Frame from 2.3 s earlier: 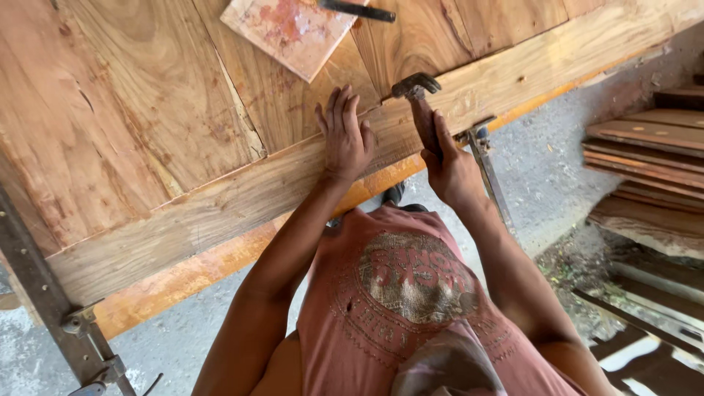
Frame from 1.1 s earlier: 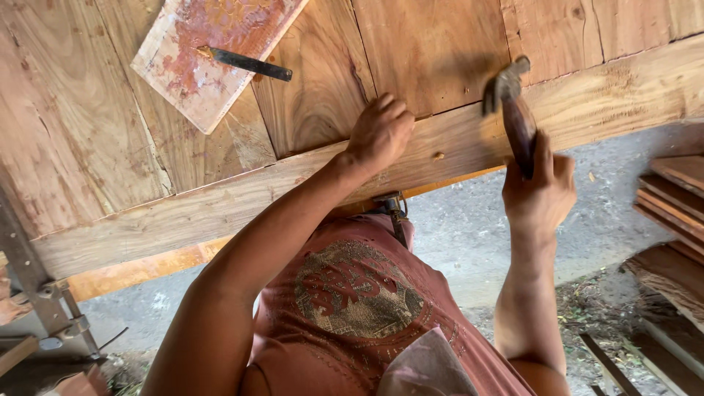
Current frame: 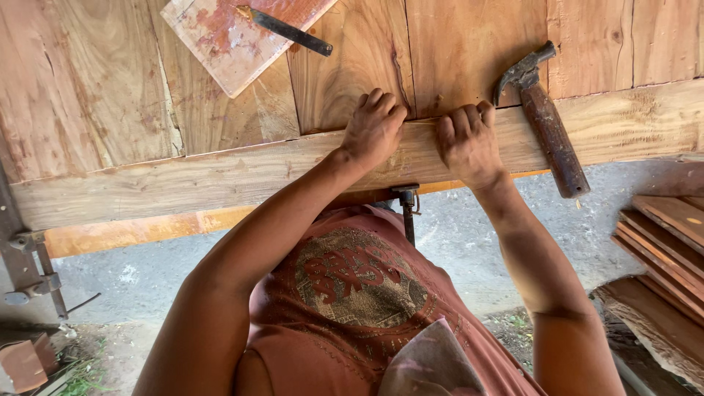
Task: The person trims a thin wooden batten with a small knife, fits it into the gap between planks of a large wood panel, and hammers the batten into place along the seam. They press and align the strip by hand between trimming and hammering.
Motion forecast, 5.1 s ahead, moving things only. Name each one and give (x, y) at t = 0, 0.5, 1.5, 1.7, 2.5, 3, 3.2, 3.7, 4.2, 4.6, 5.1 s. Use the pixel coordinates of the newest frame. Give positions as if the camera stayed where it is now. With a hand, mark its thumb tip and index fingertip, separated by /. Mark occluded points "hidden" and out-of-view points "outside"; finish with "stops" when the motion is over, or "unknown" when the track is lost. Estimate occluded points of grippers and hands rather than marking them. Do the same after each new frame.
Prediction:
claw hammer with wooden handle: (547, 124) (547, 124) (547, 124) (547, 124) (363, 171) (369, 159) (403, 186) (360, 179) (369, 166) (384, 167) (376, 184)
thin wooden batten: (420, 120) (414, 117) (344, 129) stops
left hand: (397, 125)/(398, 115) (403, 125)/(400, 108) (311, 126)/(303, 116) (291, 120)/(279, 106) (322, 132)/(300, 117) (332, 131)/(308, 115) stops
right hand: (442, 127)/(447, 130) (425, 144)/(429, 154) (574, 255)/(594, 238) (553, 173)/(599, 160) (375, 200)/(396, 193) (377, 182)/(400, 185) (377, 200)/(409, 194) (369, 195)/(395, 195) (378, 186)/(399, 192) (387, 187)/(407, 193) (394, 190)/(412, 192)

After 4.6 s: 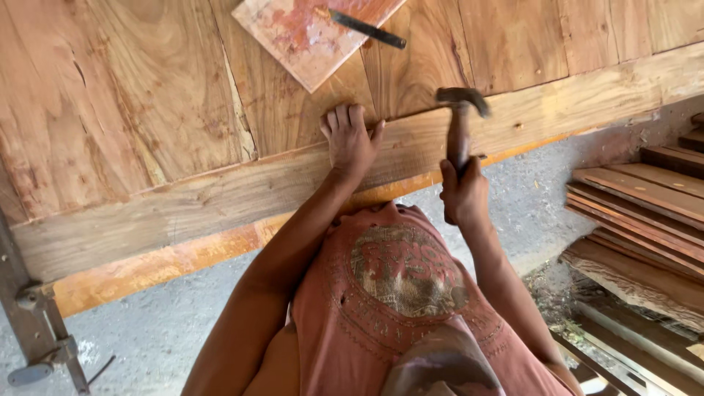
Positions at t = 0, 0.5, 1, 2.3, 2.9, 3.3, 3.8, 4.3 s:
claw hammer with wooden handle: (459, 141) (468, 151) (477, 138) outside stops
small dark metal knife: (365, 29) (365, 29) (365, 29) (365, 29) (365, 29) (350, 21) (423, 63) (403, 97)
left hand: (381, 124)/(361, 109) (381, 123)/(360, 109) (382, 123)/(361, 110) (310, 79)/(271, 64) (313, 76)/(276, 60) (312, 73)/(274, 59) (329, 73)/(285, 60) (321, 84)/(280, 71)
right hand: (443, 167)/(459, 170) (462, 163)/(472, 164) (451, 162)/(462, 169) unknown

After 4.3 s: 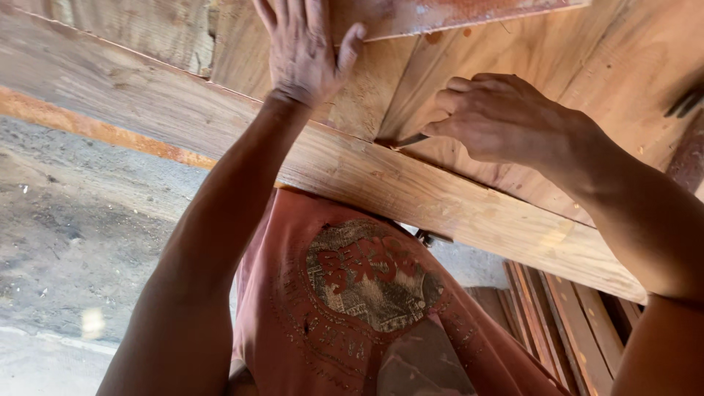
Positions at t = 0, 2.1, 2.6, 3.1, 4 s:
small dark metal knife: (418, 137) hidden (514, 188) (516, 190) (528, 191)
right hand: (472, 124)/(427, 126) (538, 160)/(511, 158) (534, 192)/(500, 185) (543, 204)/(509, 192) (543, 192)/(524, 182)

